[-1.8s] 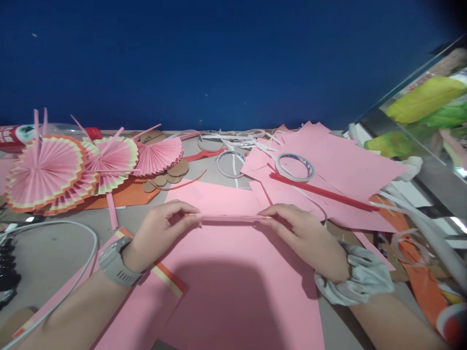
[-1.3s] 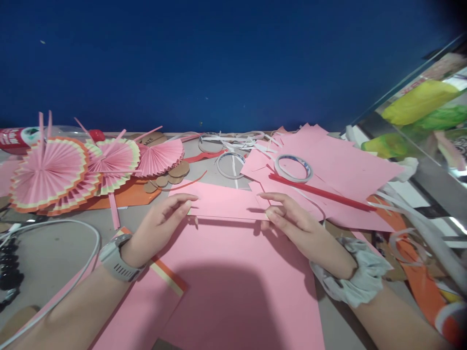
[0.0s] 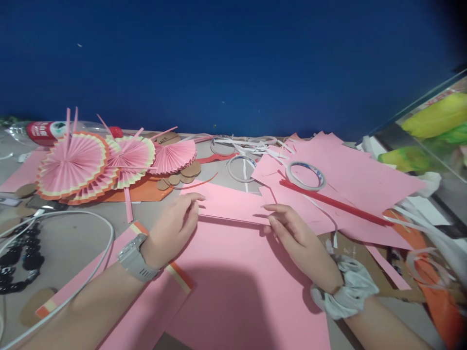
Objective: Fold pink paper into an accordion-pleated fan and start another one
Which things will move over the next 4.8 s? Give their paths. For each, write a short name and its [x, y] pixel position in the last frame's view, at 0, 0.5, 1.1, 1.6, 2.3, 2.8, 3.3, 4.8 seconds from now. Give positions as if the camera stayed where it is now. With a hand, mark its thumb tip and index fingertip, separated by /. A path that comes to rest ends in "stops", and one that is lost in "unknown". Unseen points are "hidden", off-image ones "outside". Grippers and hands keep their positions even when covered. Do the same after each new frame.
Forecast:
pink pleated paper with orange and yellow trim: [233, 211] [233, 206] [234, 220] [240, 236] [236, 237] [234, 239] [241, 229] [231, 212]
left hand: [197, 206]/[205, 199] [199, 204]/[199, 186] [217, 223]/[212, 220] [229, 241]/[229, 231] [231, 239]/[232, 240] [229, 240]/[231, 241] [233, 243]/[241, 233] [204, 212]/[198, 206]
right hand: [273, 218]/[264, 207] [274, 217]/[266, 205] [269, 228]/[259, 218] [254, 238]/[246, 240] [242, 243]/[239, 242] [242, 241]/[242, 243] [249, 233]/[248, 230] [267, 218]/[266, 217]

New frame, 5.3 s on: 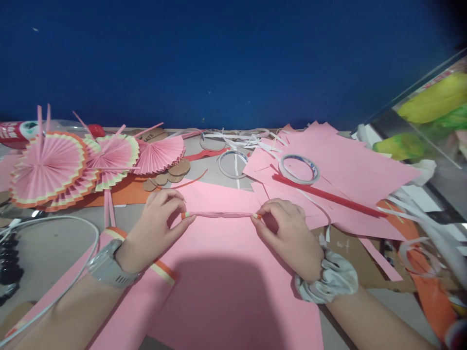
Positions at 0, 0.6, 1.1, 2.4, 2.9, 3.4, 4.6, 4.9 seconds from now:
pink pleated paper with orange and yellow trim: [220, 214] [216, 223] [210, 218] [218, 232] [218, 237] [218, 238] [219, 242] [219, 242]
left hand: [192, 216]/[186, 216] [200, 222]/[201, 221] [204, 221]/[198, 215] [220, 258]/[198, 248] [217, 257]/[199, 247] [219, 258]/[202, 250] [222, 264]/[203, 250] [228, 260]/[210, 238]
right hand: [256, 218]/[260, 219] [241, 231]/[245, 232] [244, 231]/[247, 236] [233, 245]/[241, 243] [228, 263]/[234, 247] [228, 256]/[233, 249] [228, 262]/[233, 252] [234, 248]/[234, 253]

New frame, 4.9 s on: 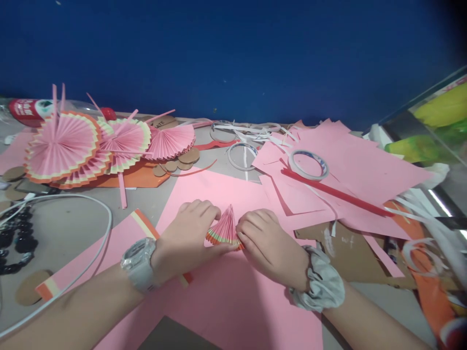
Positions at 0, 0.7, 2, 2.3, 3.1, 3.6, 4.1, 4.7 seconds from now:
pink pleated paper with orange and yellow trim: [227, 228] [232, 242] [229, 257] [230, 258] [230, 254] [234, 259] [232, 251] [232, 251]
left hand: [236, 245]/[218, 224] [226, 229]/[221, 225] [225, 240]/[221, 243] [226, 238]/[219, 245] [232, 236]/[222, 245] [230, 246]/[223, 250] stops
right hand: [242, 234]/[241, 240] [240, 236]/[244, 237] [238, 244]/[234, 238] [239, 251]/[240, 247] [244, 237]/[239, 237] stops

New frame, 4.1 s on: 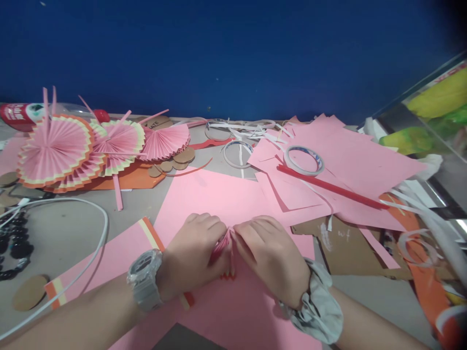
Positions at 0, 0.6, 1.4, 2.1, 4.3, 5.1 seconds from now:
pink pleated paper with orange and yellow trim: [228, 249] [228, 249] [226, 255] [231, 234] [224, 200] [216, 192]
left hand: [225, 245]/[218, 249] [226, 246]/[220, 247] [224, 250]/[221, 248] [226, 232]/[226, 236] [216, 222]/[214, 186] [208, 211]/[201, 179]
right hand: [240, 233]/[235, 238] [241, 237]/[234, 241] [239, 245]/[225, 240] [242, 232]/[236, 206] [239, 239]/[240, 207] [264, 191]/[253, 177]

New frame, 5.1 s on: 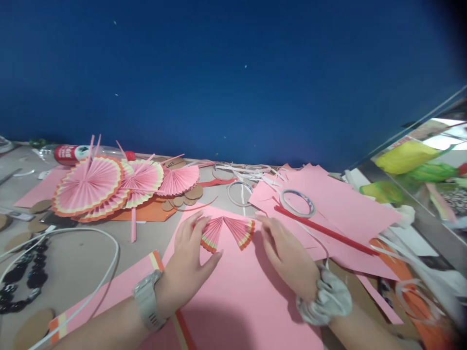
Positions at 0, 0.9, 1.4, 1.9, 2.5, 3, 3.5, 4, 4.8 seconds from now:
thin roll of white tape: [241, 193] [240, 222] [220, 254] [219, 250] [214, 252] [230, 272] [226, 269] [224, 263] [240, 297]
left hand: [216, 247]/[211, 216] [199, 235]/[198, 212] [197, 251]/[207, 255] [183, 233]/[199, 222] [210, 278]/[217, 294] [220, 305]/[225, 304] [223, 307]/[224, 306] [229, 295]/[228, 297] [217, 326]/[232, 309]
right hand: [265, 231]/[255, 217] [264, 227]/[260, 234] [240, 250]/[237, 254] [240, 235]/[235, 247] [225, 247]/[219, 232] [238, 246]/[232, 255] [234, 255]/[225, 233] [232, 281]/[229, 270] [267, 306]/[255, 302]

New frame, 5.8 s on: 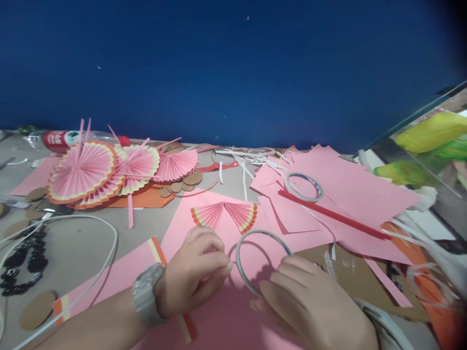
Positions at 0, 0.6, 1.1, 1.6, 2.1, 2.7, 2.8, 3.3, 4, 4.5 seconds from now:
pink pleated paper with orange and yellow trim: [224, 214] [224, 214] [224, 214] [224, 214] [226, 214] [225, 220] [222, 223] [214, 221] [215, 241] [217, 252]
thin roll of white tape: [264, 264] [276, 263] [278, 270] [272, 276] [282, 273] [285, 271] [284, 271] [276, 269] [275, 258] [275, 263]
left hand: [221, 268]/[226, 275] [228, 254]/[229, 250] [225, 254]/[227, 262] [237, 268]/[232, 269] [219, 232]/[221, 220] [222, 215]/[224, 216] [220, 218]/[221, 220] [212, 220]/[213, 222] [214, 247]/[218, 252] [220, 269]/[220, 281]
right hand: [256, 295]/[271, 304] [263, 281]/[272, 293] [261, 288]/[270, 299] [251, 281]/[249, 261] [243, 270]/[244, 274] [250, 267]/[249, 270] [252, 267]/[249, 269] [243, 272]/[236, 272] [239, 252]/[233, 253] [230, 256]/[234, 261]

